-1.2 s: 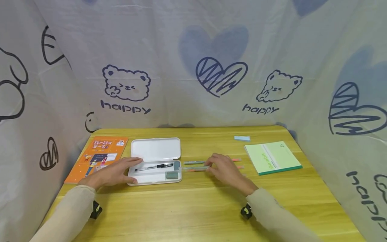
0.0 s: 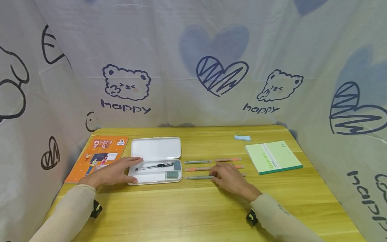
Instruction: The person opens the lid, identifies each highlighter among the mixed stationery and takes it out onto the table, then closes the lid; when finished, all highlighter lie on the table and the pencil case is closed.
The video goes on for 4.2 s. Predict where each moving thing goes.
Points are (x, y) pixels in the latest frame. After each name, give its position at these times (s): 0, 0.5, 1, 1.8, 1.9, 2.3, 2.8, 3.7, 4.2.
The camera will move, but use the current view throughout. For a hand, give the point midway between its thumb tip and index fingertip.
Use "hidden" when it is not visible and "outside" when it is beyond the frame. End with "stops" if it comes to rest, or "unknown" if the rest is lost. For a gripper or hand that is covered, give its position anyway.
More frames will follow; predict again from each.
left hand: (144, 167) (144, 167) (144, 167) (139, 165) (137, 166) (137, 172) (135, 171) (136, 165) (138, 168)
right hand: (208, 175) (208, 174) (215, 164) (186, 143) (183, 141) (177, 140) (176, 143) (173, 164) (172, 168)

